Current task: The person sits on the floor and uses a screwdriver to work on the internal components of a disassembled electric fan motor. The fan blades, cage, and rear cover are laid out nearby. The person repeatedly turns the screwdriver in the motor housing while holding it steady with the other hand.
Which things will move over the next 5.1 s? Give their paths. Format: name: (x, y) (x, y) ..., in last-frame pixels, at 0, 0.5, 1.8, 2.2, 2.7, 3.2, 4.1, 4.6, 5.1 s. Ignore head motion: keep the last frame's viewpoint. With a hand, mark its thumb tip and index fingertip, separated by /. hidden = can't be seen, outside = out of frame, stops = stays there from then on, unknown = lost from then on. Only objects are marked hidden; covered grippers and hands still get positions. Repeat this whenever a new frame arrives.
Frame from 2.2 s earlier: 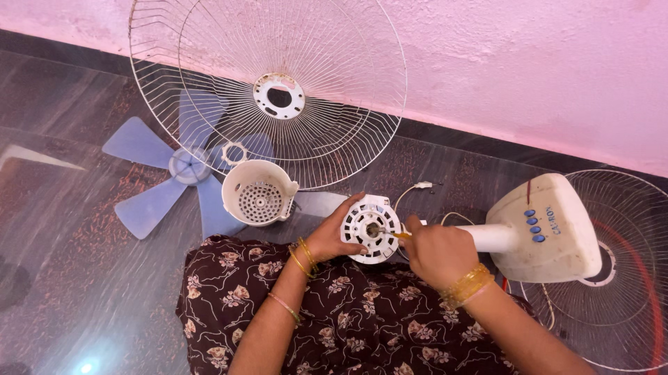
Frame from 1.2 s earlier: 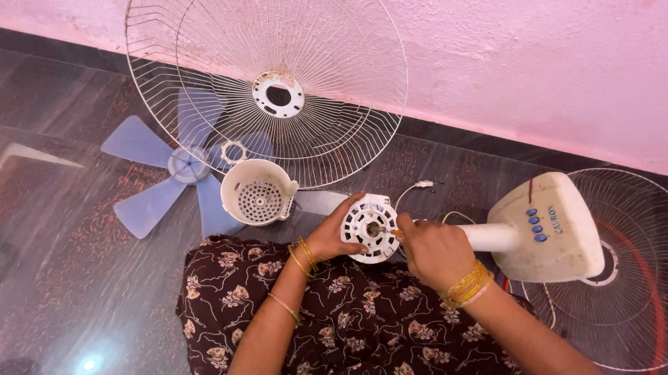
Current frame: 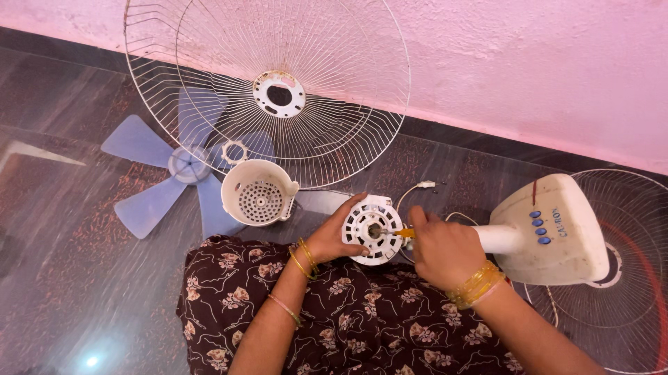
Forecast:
right hand: (421, 245)/(423, 226) (422, 244)/(416, 233) (418, 245)/(419, 239) (414, 247)/(411, 230) (410, 245)/(411, 238) (414, 238)/(420, 227) (415, 248)/(406, 240) (406, 238)/(408, 233) (412, 242)/(408, 235)

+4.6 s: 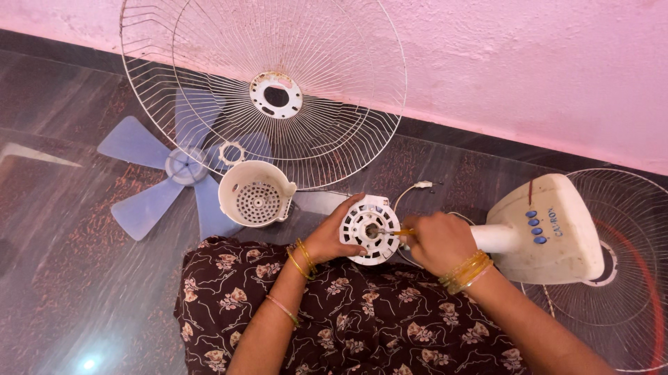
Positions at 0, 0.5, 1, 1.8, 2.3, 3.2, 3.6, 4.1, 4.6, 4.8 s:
right hand: (403, 237)/(405, 233) (410, 242)/(405, 235) (406, 239)/(411, 239) (407, 233)/(413, 234) (412, 250)/(404, 238) (404, 237)/(407, 236) (422, 251)/(403, 232) (426, 251)/(403, 235) (424, 249)/(400, 233) (425, 246)/(402, 233)

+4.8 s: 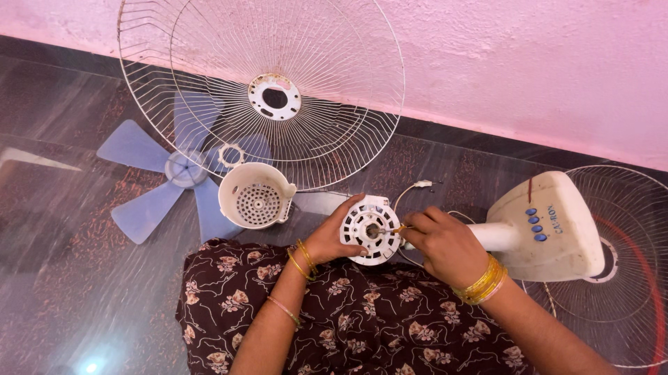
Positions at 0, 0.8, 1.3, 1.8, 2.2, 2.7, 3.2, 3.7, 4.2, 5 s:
right hand: (424, 244)/(401, 232) (418, 246)/(399, 233) (409, 247)/(399, 236) (415, 256)/(398, 236) (415, 247)/(402, 231) (409, 241)/(401, 232) (411, 240)/(407, 231) (413, 247)/(406, 235) (412, 249)/(409, 239) (401, 238)/(419, 241)

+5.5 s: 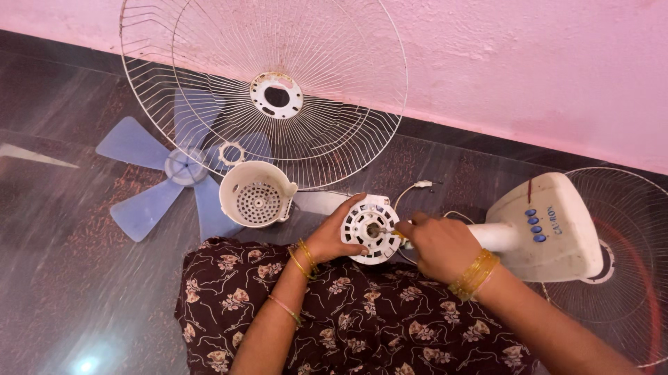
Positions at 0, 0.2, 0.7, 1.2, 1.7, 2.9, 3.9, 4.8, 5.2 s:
yellow-handled screwdriver: (397, 233) (393, 231) (393, 233) (400, 229) (394, 231) (401, 229) (426, 215) (432, 180) (427, 191)
left hand: (366, 255)/(365, 194) (367, 256)/(364, 194) (365, 256)/(365, 194) (365, 255)/(365, 194) (366, 255)/(365, 194) (366, 257)/(366, 195) (367, 256)/(366, 195) (367, 253)/(359, 187) (367, 246)/(355, 185)
right hand: (425, 250)/(400, 229) (421, 249)/(399, 232) (416, 243)/(413, 240) (412, 233)/(407, 227) (421, 252)/(398, 230) (407, 226)/(409, 227) (430, 215)/(429, 213) (441, 195)/(436, 185) (435, 204)/(429, 191)

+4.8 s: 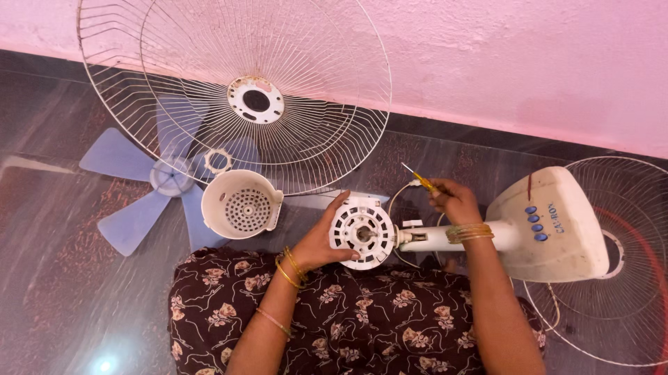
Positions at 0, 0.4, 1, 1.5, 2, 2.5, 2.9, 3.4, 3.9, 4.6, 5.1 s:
yellow-handled screwdriver: (423, 181) (420, 198) (419, 202) (437, 204) (430, 201) (423, 203) (423, 212) stops
right hand: (436, 193)/(430, 183) (429, 203)/(423, 190) (430, 207)/(422, 195) (455, 203)/(443, 192) (445, 201)/(435, 195) (436, 208)/(429, 201) (436, 207)/(434, 195) (437, 182)/(439, 171) (446, 173)/(451, 165) (424, 203)/(423, 199) (424, 218)/(426, 209)

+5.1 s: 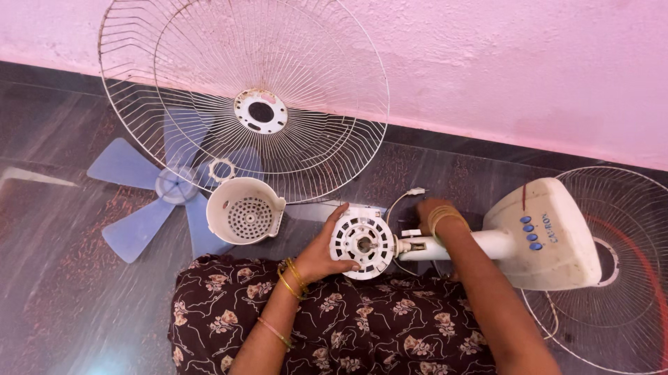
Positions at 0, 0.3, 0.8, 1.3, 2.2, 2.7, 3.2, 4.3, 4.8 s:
small metal screw: hidden hidden (412, 229) (387, 246) (373, 257) (367, 257) (368, 256) (368, 257) (372, 261)
right hand: (425, 226)/(427, 217) (420, 212)/(422, 203) (415, 232)/(408, 222) (404, 248)/(391, 235) (377, 261)/(375, 254) (372, 261)/(369, 255) (374, 262)/(371, 255) (372, 259)/(375, 254) (375, 265)/(376, 258)

